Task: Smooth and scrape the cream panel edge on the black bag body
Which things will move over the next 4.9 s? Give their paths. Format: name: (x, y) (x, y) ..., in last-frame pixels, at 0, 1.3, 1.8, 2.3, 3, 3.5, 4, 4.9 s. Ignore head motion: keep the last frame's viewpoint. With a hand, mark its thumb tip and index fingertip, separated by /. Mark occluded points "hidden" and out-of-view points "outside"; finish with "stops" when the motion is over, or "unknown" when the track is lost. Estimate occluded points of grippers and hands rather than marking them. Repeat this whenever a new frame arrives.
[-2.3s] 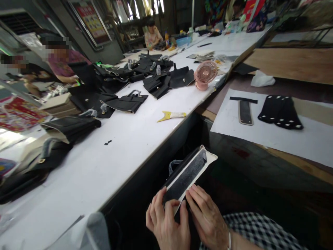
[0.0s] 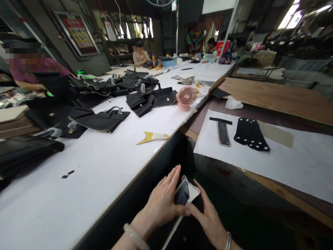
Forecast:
black bag with cream-edged panel: (182, 197) (174, 209) (175, 206) (176, 209) (176, 208) (177, 208) (178, 206) (177, 205)
yellow forked scraper: (152, 138) hidden hidden (211, 186) (211, 209) (210, 209) (209, 211) (206, 209)
left hand: (186, 213)/(178, 167) (201, 174)/(203, 180) (202, 169)/(205, 191) (194, 199)/(205, 189) (196, 195)/(201, 176) (196, 194)/(200, 173) (195, 193)/(200, 171) (192, 189)/(202, 168)

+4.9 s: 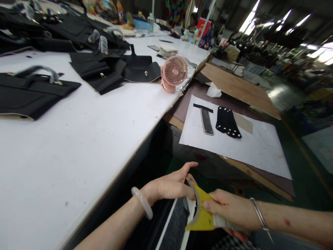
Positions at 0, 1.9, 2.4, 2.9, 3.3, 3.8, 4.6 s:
black bag with cream-edged panel: (175, 226) (179, 241) (179, 237) (182, 238) (176, 233) (177, 227) (187, 242)
yellow forked scraper: (208, 217) (201, 194) (166, 174) (167, 177) (196, 179) (186, 176) (193, 185)
left hand: (195, 201)/(198, 166) (185, 194)/(186, 186) (183, 189)/(187, 193) (182, 189)/(183, 200) (177, 189)/(155, 168) (176, 191)/(171, 174) (184, 192)/(185, 189)
right hand: (201, 206)/(208, 219) (194, 189)/(182, 192) (160, 183)/(166, 191) (166, 180)/(171, 184) (190, 179)/(197, 171) (168, 173)/(175, 167) (175, 178)/(182, 175)

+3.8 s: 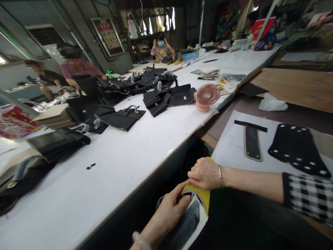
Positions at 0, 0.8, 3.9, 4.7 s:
black bag with cream-edged panel: (186, 225) (188, 237) (171, 245) outside
yellow forked scraper: (203, 190) (209, 202) outside outside
left hand: (190, 197)/(190, 183) (194, 198)/(199, 200) outside/(136, 247) outside
right hand: (186, 181)/(195, 179) (191, 187)/(201, 189) outside outside/(128, 249)

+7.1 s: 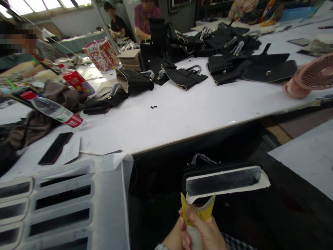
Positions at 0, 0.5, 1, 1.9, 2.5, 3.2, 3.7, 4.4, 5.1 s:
black bag with cream-edged panel: hidden (223, 186) (223, 184) (227, 179) (232, 180) (229, 185) (227, 184) stops
yellow forked scraper: (197, 215) (196, 211) (196, 211) (199, 211) (204, 210) (219, 146) (226, 118) (217, 114) (219, 115)
right hand: (187, 205)/(180, 221) (186, 200)/(181, 223) (187, 198)/(180, 224) (188, 198)/(186, 229) (193, 196)/(189, 228) unknown

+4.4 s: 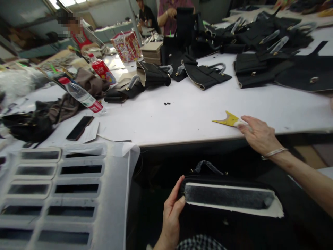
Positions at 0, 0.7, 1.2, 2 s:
left hand: (183, 195)/(181, 177) (185, 201)/(181, 177) (186, 201)/(183, 177) (182, 187)/(186, 174)
right hand: (241, 125)/(240, 118) (273, 177)/(256, 176) (271, 178)/(253, 178) (272, 179)/(254, 177)

